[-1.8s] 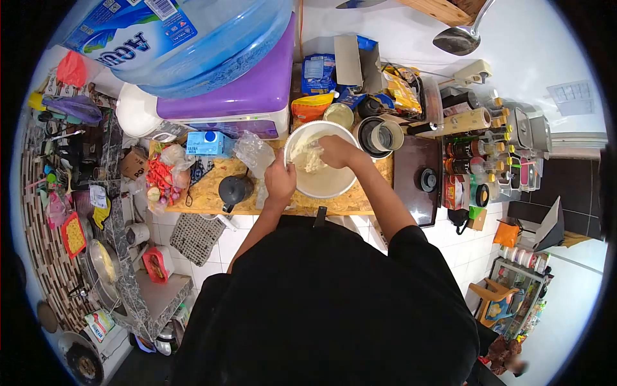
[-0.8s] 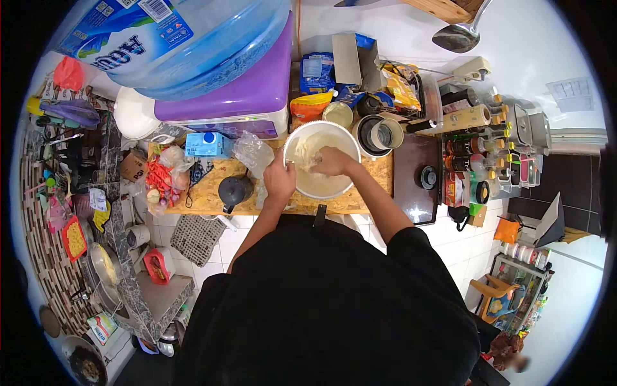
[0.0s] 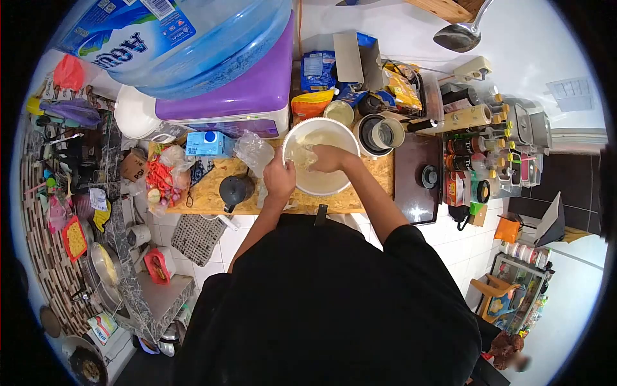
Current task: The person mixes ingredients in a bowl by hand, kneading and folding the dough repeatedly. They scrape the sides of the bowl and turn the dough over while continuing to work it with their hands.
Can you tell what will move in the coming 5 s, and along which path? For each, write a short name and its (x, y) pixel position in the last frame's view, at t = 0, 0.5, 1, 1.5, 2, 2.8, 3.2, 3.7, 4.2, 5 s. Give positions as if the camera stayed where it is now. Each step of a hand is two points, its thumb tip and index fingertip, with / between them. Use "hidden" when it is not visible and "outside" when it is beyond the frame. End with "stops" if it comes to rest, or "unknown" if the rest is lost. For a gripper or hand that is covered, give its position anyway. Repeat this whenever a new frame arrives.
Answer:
right hand: (308, 170)/(306, 153) (321, 157)/(318, 140) (309, 166)/(311, 164) (315, 154)/(313, 152) (307, 168)/(317, 153) (316, 174)/(316, 156) (304, 163)/(306, 152) (313, 156)/(319, 151) (319, 151)/(312, 145) (315, 168)/(320, 159)

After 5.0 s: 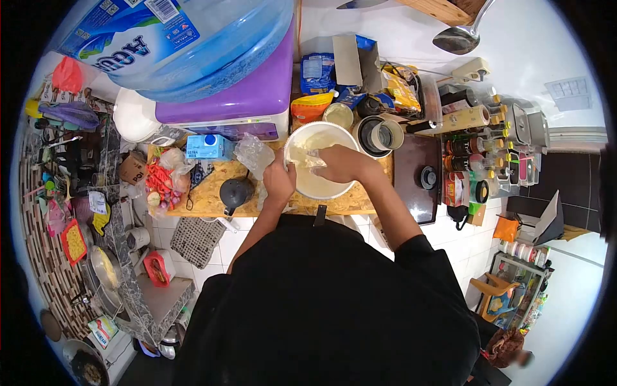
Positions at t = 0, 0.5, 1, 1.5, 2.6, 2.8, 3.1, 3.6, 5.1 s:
right hand: (315, 171)/(321, 161) (308, 156)/(312, 147) (305, 167)/(308, 158) (315, 152)/(314, 146) (313, 163)/(315, 149) (309, 173)/(303, 151) (308, 171)/(309, 158) (316, 158)/(312, 154) (306, 168)/(310, 158)

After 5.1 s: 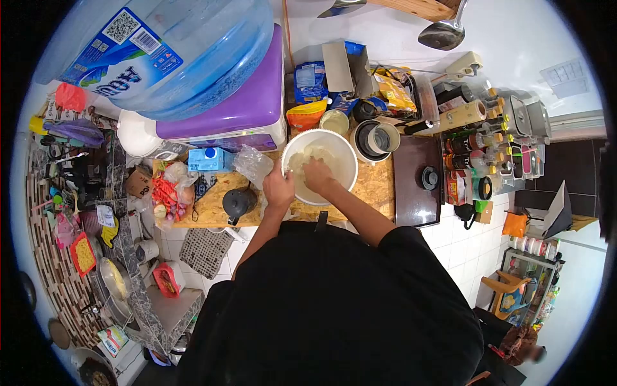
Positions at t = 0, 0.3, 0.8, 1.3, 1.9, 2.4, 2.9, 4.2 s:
right hand: (306, 175)/(309, 166) (312, 182)/(312, 171) (319, 171)/(329, 158) (328, 159)/(329, 151) (319, 168)/(311, 159) (311, 178)/(313, 163) (314, 173)/(316, 159) (310, 160)/(313, 146)

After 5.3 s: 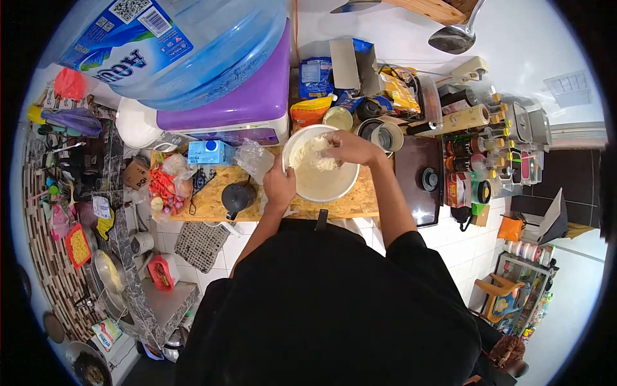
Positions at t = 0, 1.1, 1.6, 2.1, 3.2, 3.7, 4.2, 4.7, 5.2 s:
right hand: (319, 157)/(318, 151) (318, 164)/(322, 150) (310, 182)/(307, 173) (323, 169)/(325, 155) (314, 166)/(315, 152) (315, 168)/(320, 157) (322, 158)/(329, 140) (318, 181)/(323, 169) (310, 174)/(311, 159)

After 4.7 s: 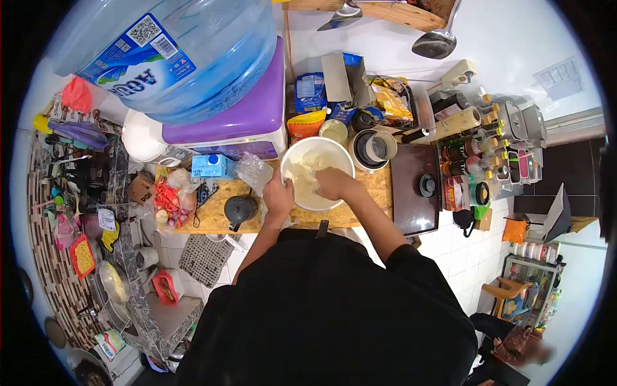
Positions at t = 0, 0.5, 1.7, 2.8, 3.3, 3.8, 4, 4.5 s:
right hand: (315, 191)/(320, 180) (309, 186)/(309, 171) (309, 178)/(312, 162) (303, 185)/(310, 164) (313, 179)/(315, 177) (303, 172)/(310, 162) (303, 176)/(313, 157) (314, 167)/(316, 165)

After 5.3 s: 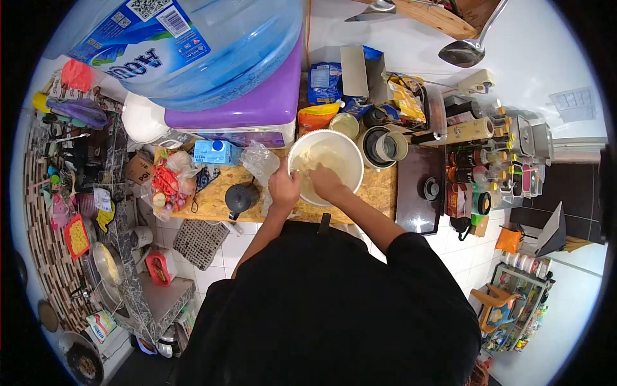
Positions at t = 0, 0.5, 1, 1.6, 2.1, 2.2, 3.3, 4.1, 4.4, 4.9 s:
right hand: (313, 179)/(312, 173) (312, 176)/(309, 169) (317, 185)/(319, 182) (311, 180)/(312, 176) (320, 186)/(314, 174) (319, 178)/(313, 166) (307, 171)/(307, 157) (318, 182)/(322, 174) (303, 175)/(308, 152) (316, 175)/(316, 168)

